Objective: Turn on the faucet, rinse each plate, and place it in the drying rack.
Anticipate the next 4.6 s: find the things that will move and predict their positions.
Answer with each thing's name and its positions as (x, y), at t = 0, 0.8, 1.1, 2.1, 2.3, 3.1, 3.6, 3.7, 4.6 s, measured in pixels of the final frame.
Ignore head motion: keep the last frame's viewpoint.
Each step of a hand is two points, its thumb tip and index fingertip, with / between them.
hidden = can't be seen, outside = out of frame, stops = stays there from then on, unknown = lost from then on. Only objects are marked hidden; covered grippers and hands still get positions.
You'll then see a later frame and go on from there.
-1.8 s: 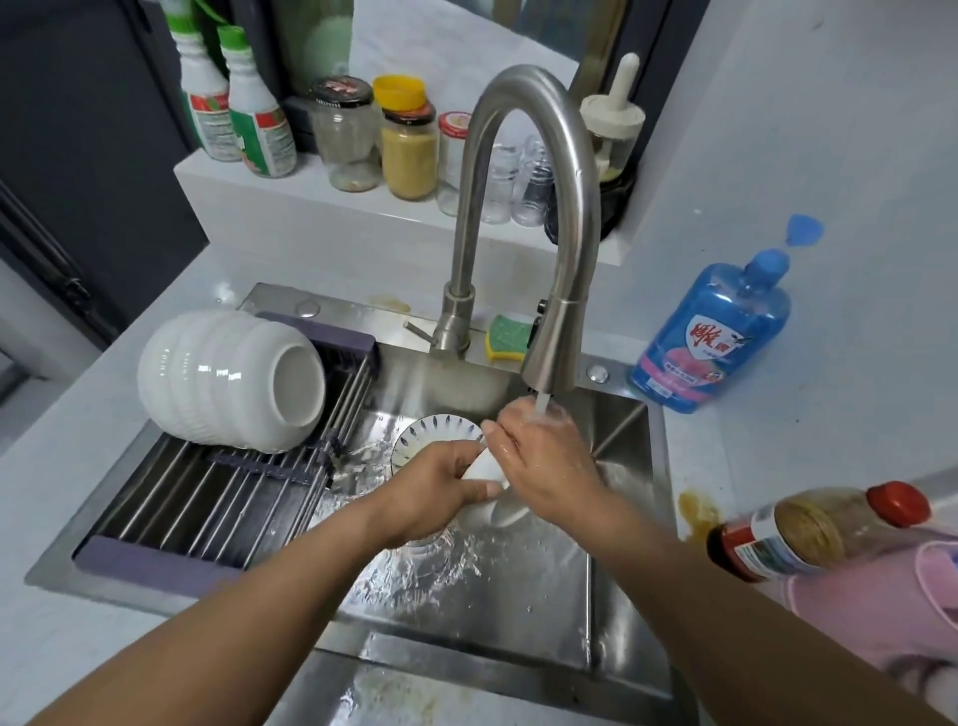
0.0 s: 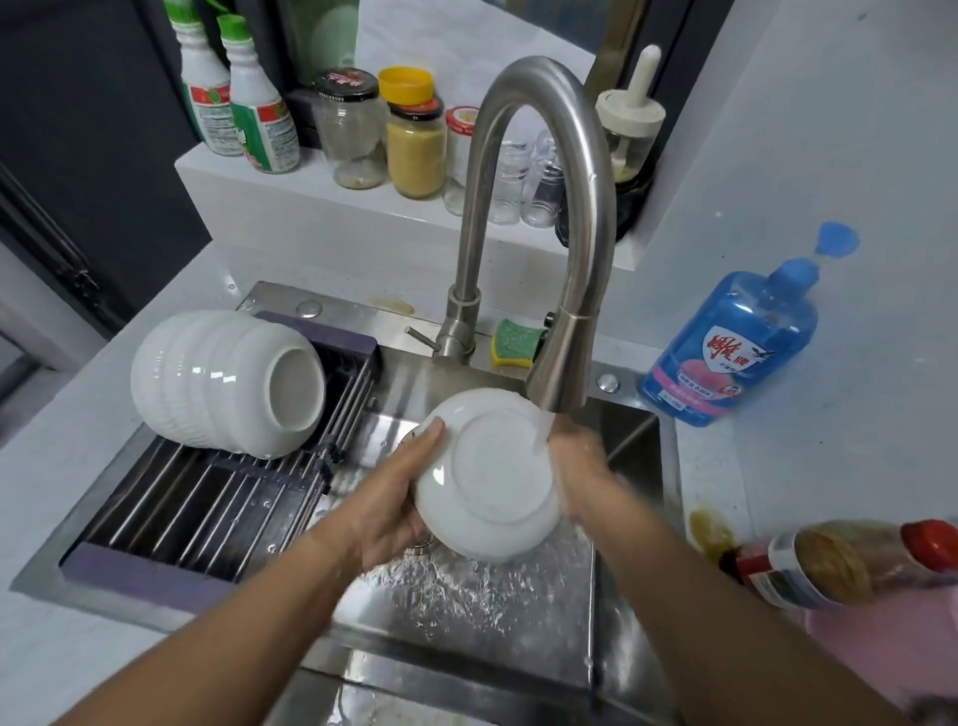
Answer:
white plate with blue-striped rim: (491, 473) (495, 488) (471, 464) (484, 516) (492, 496) (482, 480) (481, 499) (485, 495) (483, 445)
left hand: (445, 432)/(471, 438) (470, 471)/(475, 466) (449, 450)/(466, 467) (514, 435)/(523, 394) (486, 422)/(484, 397) (435, 416)/(469, 481) (444, 494)/(445, 472) (444, 485)/(449, 477) (434, 427)/(453, 441)
right hand: (550, 419)/(539, 445) (526, 422)/(531, 428) (486, 435)/(505, 430) (501, 435)/(492, 441) (510, 432)/(501, 443) (489, 470)/(494, 480) (513, 485)/(508, 490) (531, 464)/(531, 453) (551, 435)/(560, 413)

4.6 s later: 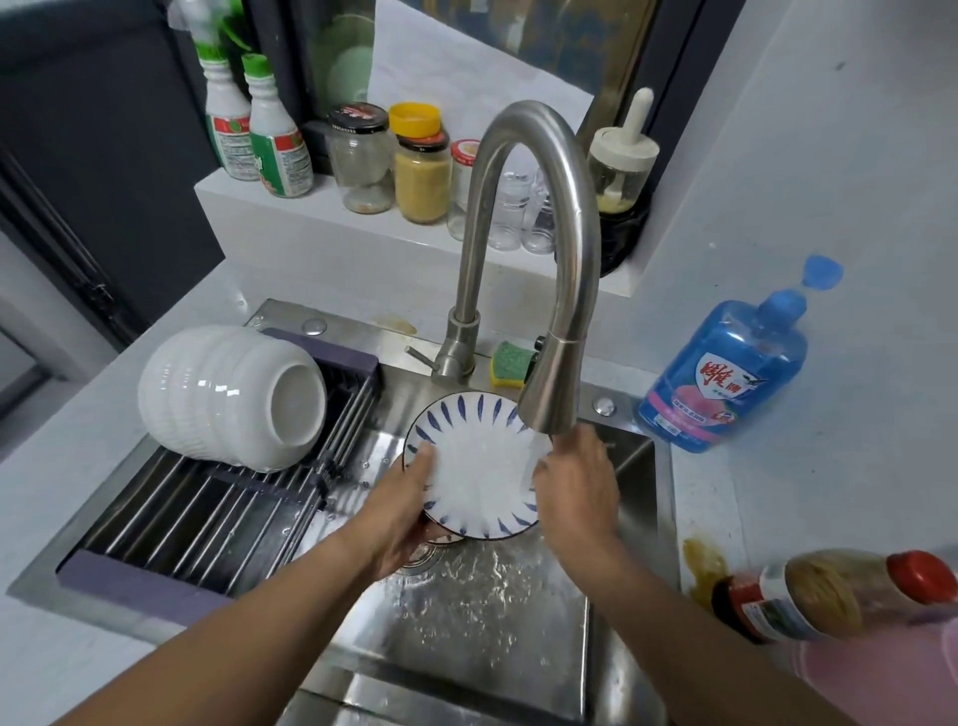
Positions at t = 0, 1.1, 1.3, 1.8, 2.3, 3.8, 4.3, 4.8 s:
white plate with blue-striped rim: (477, 464) (473, 487) (472, 480) (472, 473) (437, 482) (307, 407) (312, 404) (304, 418)
left hand: (430, 445)/(448, 459) (420, 447)/(455, 477) (408, 421)/(440, 463) (431, 507)/(415, 451) (400, 512)/(371, 464) (257, 432)/(205, 418) (281, 422)/(238, 423) (288, 438)/(239, 449)
right hand: (544, 455)/(554, 434) (481, 544)/(471, 528) (504, 494)/(489, 483) (525, 454)/(518, 444) (475, 499)/(498, 460) (335, 387)/(337, 352) (323, 368)/(312, 345) (314, 373)/(301, 349)

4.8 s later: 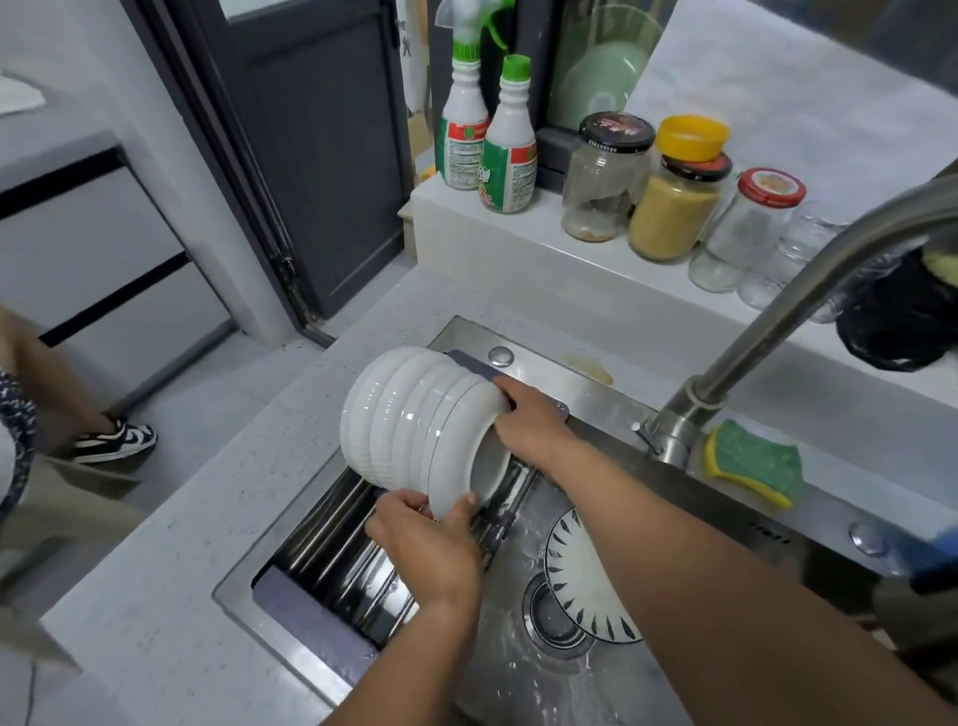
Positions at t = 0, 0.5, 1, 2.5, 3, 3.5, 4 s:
white plate with blue-striped rim: (596, 578) (596, 578) (596, 578) (601, 567) (604, 568) (602, 576) (605, 596)
left hand: (475, 495)/(428, 500) (478, 487)/(445, 501) (444, 480)/(439, 510) (567, 567)/(554, 536) (542, 567)/(557, 550) (538, 576)/(562, 544) (552, 583)/(562, 549)
right hand: (507, 421)/(491, 385) (503, 424)/(494, 397) (483, 445)/(491, 380) (616, 552)/(599, 550) (650, 589)/(662, 584) (658, 620)/(643, 596) (673, 639)/(664, 623)

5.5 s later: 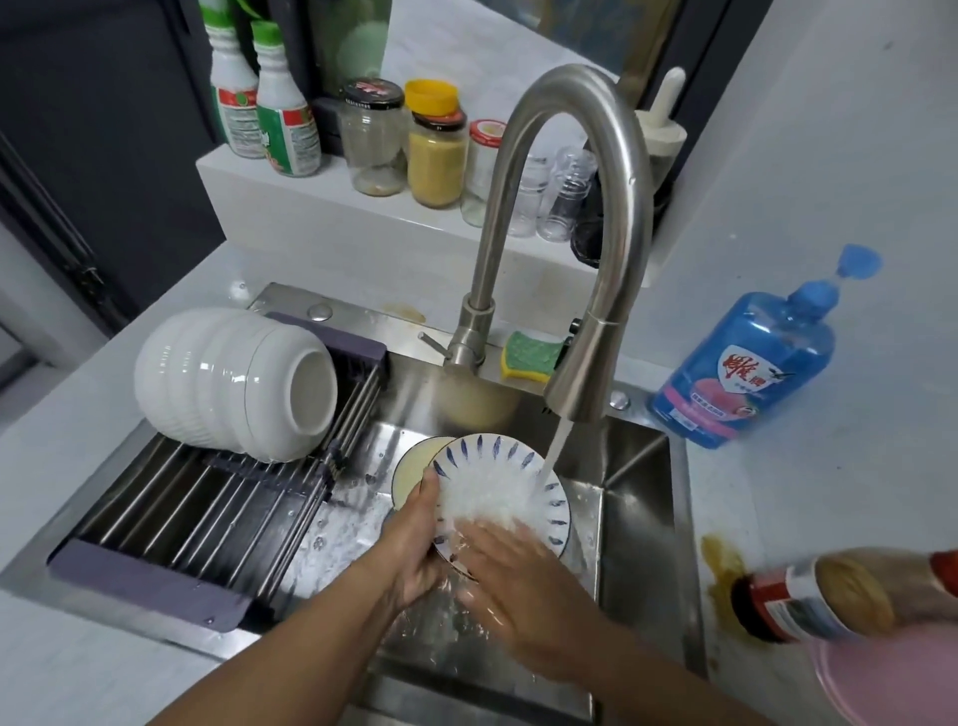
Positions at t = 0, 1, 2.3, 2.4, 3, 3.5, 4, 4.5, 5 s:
white plate with blue-striped rim: (498, 503) (501, 522) (500, 494) (502, 507) (488, 547) (492, 508) (495, 510) (493, 518) (504, 494)
left hand: (431, 468)/(465, 486) (494, 522)/(480, 491) (503, 540)/(501, 500) (516, 566)/(506, 513) (492, 502)/(528, 496) (443, 487)/(484, 491) (454, 449)/(490, 485) (455, 500)/(464, 502) (464, 479)/(477, 482)
right hand: (462, 583)/(451, 530) (501, 454)/(518, 440) (549, 439)/(532, 473) (540, 445)/(530, 484) (478, 479)/(465, 474) (529, 452)/(530, 462) (482, 473)/(485, 478) (538, 508)/(537, 510) (524, 476)/(553, 429)

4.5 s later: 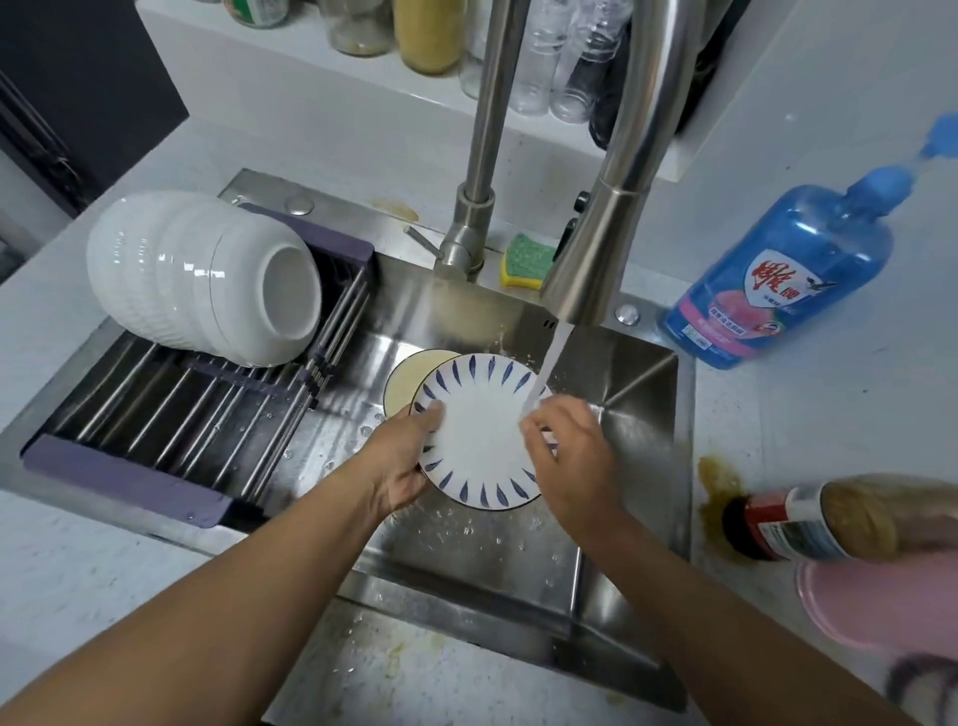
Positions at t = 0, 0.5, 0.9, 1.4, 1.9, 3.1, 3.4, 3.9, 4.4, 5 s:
white plate with blue-striped rim: (484, 431) (495, 408) (485, 397) (479, 439) (474, 412) (504, 409) (502, 440) (462, 413) (319, 340) (199, 348)
left hand: (444, 412)/(455, 414) (454, 391)/(469, 395) (410, 357)/(463, 389) (448, 393)/(453, 397) (446, 403)/(426, 382) (464, 424)/(471, 420) (454, 408)/(454, 395) (413, 422)/(411, 360) (238, 334)/(248, 259) (119, 360)/(90, 290)
right hand: (531, 423)/(529, 425) (517, 390)/(552, 342) (459, 468)/(443, 426) (485, 377)/(499, 388) (502, 419)/(495, 411) (566, 354)/(546, 376) (543, 428)/(557, 415) (495, 428)/(528, 421) (334, 363)/(394, 359) (212, 367)/(267, 343)

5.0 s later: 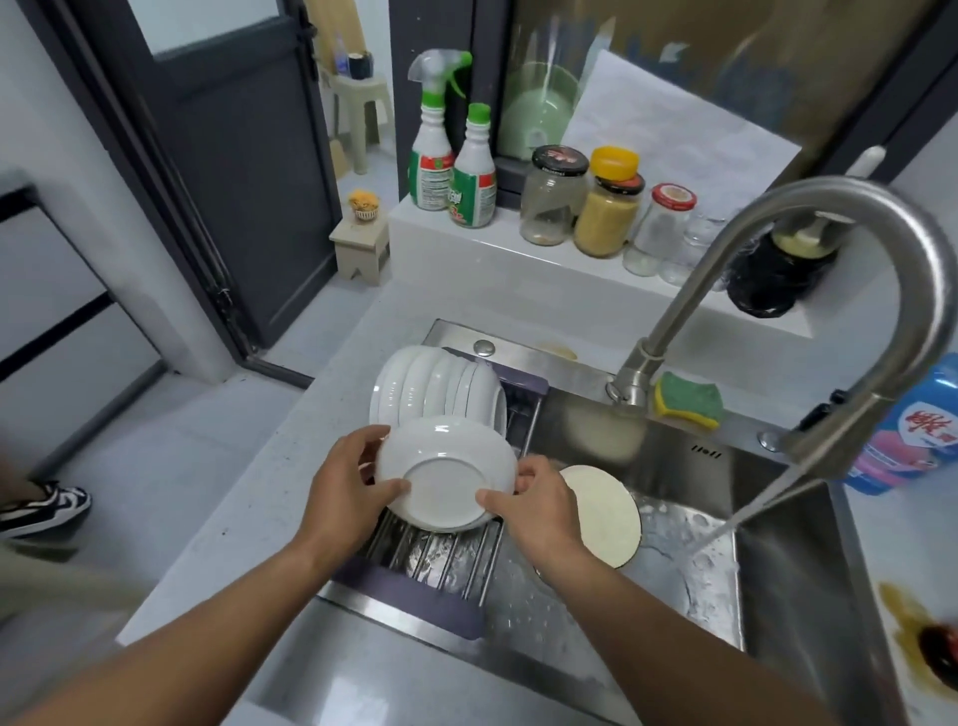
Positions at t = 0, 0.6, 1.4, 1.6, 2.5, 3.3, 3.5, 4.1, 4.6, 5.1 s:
cream plate with dark rim: (594, 516) (594, 516) (594, 516) (594, 516) (590, 516) (593, 519) (599, 519) (626, 532) (645, 552) (661, 557)
left hand: (406, 486)/(388, 430) (407, 482)/(389, 437) (570, 500)/(575, 478) (572, 520)/(572, 504) (549, 520)/(536, 496) (539, 520)/(541, 507) (544, 516)/(550, 502) (573, 513)/(578, 504) (603, 520)/(609, 523) (613, 499)/(625, 539)
right hand: (476, 493)/(511, 472) (470, 492)/(501, 472) (633, 513)/(635, 498) (666, 517)/(659, 522) (619, 513)/(620, 512) (631, 509)/(647, 506) (640, 511)/(650, 510) (674, 531)/(672, 534) (692, 572)/(699, 527) (684, 598)/(677, 578)

